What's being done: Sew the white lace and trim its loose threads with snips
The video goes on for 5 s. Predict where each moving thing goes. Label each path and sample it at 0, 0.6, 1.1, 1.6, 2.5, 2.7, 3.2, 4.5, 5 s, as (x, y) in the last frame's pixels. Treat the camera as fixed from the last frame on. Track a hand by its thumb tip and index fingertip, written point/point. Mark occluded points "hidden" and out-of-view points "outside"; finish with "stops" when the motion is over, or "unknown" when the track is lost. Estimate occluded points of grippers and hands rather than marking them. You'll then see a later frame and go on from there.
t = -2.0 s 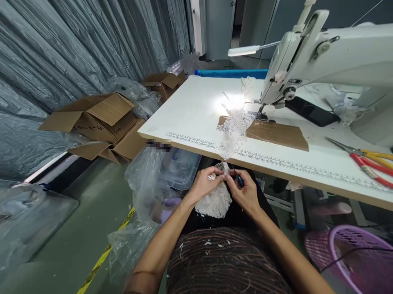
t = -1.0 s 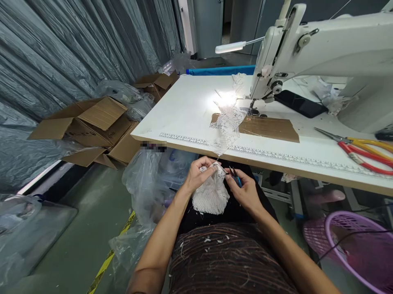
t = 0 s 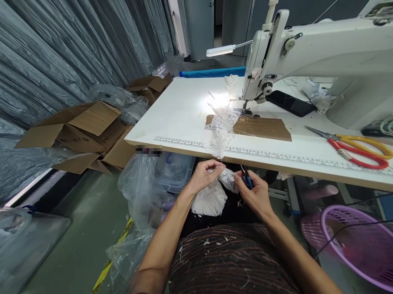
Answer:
blue-handled thread snips: (246, 177) (234, 187) (224, 187) (222, 189) (237, 181) (228, 192) (229, 193) (227, 199) (232, 191)
long chain of white lace: (223, 123) (224, 138) (224, 135) (226, 123) stops
bundle of white lace pieces: (209, 197) (212, 203) (209, 202) (207, 201) (212, 204) (212, 204) (212, 200) (211, 204) (208, 196)
left hand: (225, 168)/(226, 170) (222, 198)/(221, 199) (216, 194)/(216, 198) (217, 195)/(215, 199) (218, 204)/(219, 196) (222, 197)/(221, 193) (219, 205)/(216, 205) (216, 198)/(212, 191) (202, 195)/(200, 183)
right hand: (235, 177)/(234, 180) (237, 187)/(229, 201) (222, 187)/(221, 198) (221, 190)/(224, 202) (228, 183)/(229, 185) (219, 196)/(217, 200) (220, 197)/(220, 202) (217, 202)/(213, 198) (226, 191)/(224, 189)

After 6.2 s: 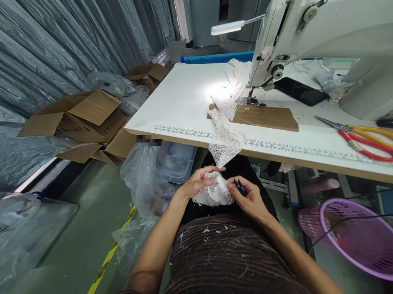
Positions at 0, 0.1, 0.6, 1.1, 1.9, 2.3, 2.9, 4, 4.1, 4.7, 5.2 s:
blue-handled thread snips: (239, 187) (240, 187) (224, 174) (220, 175) (236, 168) (258, 168) (238, 162) (225, 171) (227, 171) (231, 178) (255, 170)
long chain of white lace: (227, 120) (227, 120) (227, 120) (227, 120) (225, 117) (225, 130) (225, 116) stops
left hand: (217, 182)/(223, 171) (222, 181)/(224, 177) (218, 177)/(219, 178) (216, 175)/(214, 180) (221, 161)/(216, 163) (226, 169)/(222, 181) unknown
right hand: (228, 186)/(226, 189) (229, 186)/(227, 191) (227, 173)/(226, 185) (222, 175)/(223, 186) (235, 169)/(229, 175) (249, 164)/(245, 164) (227, 162)/(225, 160) (226, 172)/(231, 185) (226, 171)/(228, 182) (221, 182)/(222, 182) (245, 175)/(242, 179)

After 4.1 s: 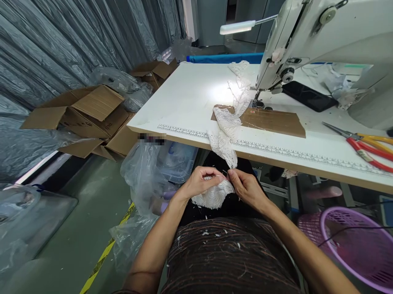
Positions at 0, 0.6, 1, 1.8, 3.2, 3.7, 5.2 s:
blue-handled thread snips: (229, 174) (233, 182) (258, 175) (232, 176) (239, 189) (249, 170) (215, 183)
long chain of white lace: (230, 121) (230, 121) (230, 121) (230, 121) (230, 121) (230, 118) (230, 113)
left hand: (224, 180)/(225, 182) (224, 181)/(223, 183) (212, 188)/(212, 177) (205, 184)/(202, 184) (216, 204)/(219, 180) (206, 168)/(207, 164) (210, 187)/(212, 192)
right hand: (229, 174)/(230, 186) (223, 185)/(224, 185) (248, 179)/(244, 183) (226, 181)/(225, 190) (225, 196)/(223, 195) (234, 164)/(236, 168) (214, 181)/(213, 191)

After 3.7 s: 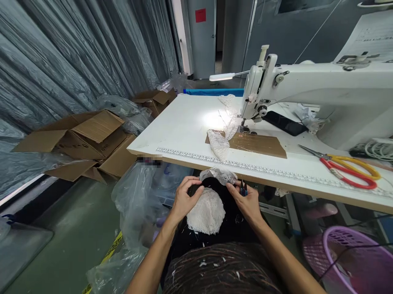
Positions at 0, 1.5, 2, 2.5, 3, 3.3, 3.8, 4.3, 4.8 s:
blue-handled thread snips: (243, 189) (211, 204) (221, 195) (227, 193) (222, 202) (214, 194) (211, 197) (215, 198) (250, 192)
left hand: (203, 189)/(203, 185) (207, 209)/(209, 214) (207, 194)/(204, 191) (213, 198)/(214, 191) (213, 208)/(212, 211) (210, 203)/(211, 206) (210, 201)/(207, 209) (211, 201)/(210, 208) (210, 212)/(209, 198)
right hand: (229, 184)/(231, 188) (211, 203)/(210, 214) (223, 195)/(218, 203) (217, 195)/(216, 195) (221, 206)/(218, 216) (214, 194)/(213, 205) (212, 200)/(214, 211) (212, 201)/(212, 208) (238, 195)/(236, 197)

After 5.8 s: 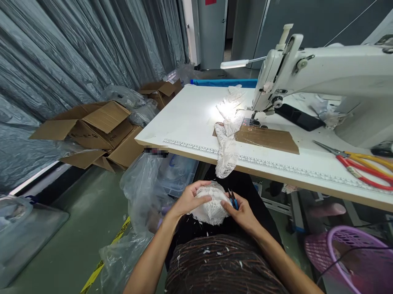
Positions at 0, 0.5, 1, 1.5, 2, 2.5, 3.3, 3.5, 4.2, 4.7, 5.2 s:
blue-handled thread snips: (233, 200) (253, 199) (237, 215) (237, 213) (218, 198) (218, 197) (234, 185) (233, 189) (236, 221) (218, 199) (217, 201)
long chain of white lace: (228, 133) (227, 138) (229, 150) (227, 148) (226, 144) (226, 142) (227, 140) (227, 141) (224, 137) (226, 135) (226, 134)
bundle of white lace pieces: (211, 204) (214, 209) (215, 217) (213, 212) (209, 208) stops
left hand: (214, 200)/(213, 185) (222, 183)/(216, 192) (220, 208)/(219, 207) (221, 210)/(215, 203) (216, 203)/(217, 204) (214, 202)/(214, 206) (216, 190)/(216, 194) (213, 189)/(214, 189) (219, 211)/(215, 212) (217, 206)/(219, 208) (218, 205)/(216, 211)
right hand: (221, 203)/(220, 202) (240, 196)/(234, 195) (222, 219)/(224, 225) (226, 213)/(225, 220) (217, 198)/(219, 211) (217, 196)/(219, 207) (221, 185)/(226, 184) (225, 185)/(225, 187) (222, 220)/(221, 225) (218, 198)/(221, 214) (217, 201)/(223, 214)

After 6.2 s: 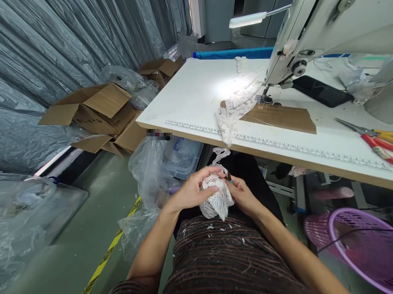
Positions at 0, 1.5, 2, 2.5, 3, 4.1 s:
blue-handled thread snips: (228, 176) (234, 175) (232, 183) (218, 178) (219, 180) (239, 170)
long chain of white lace: (234, 109) (234, 109) (230, 121) (231, 119) (234, 110) (236, 112)
bundle of white lace pieces: (216, 196) (213, 187) (216, 191) (212, 189) stops
left hand: (221, 193)/(223, 172) (216, 175)/(217, 165) (218, 188)/(215, 182) (217, 186)/(217, 188) (217, 183)/(216, 189) (225, 169)/(223, 166)
right hand: (222, 178)/(214, 183) (219, 178)/(221, 186) (227, 185)/(225, 194) (217, 178)/(217, 189) (220, 180)/(222, 190) (224, 170)/(224, 174)

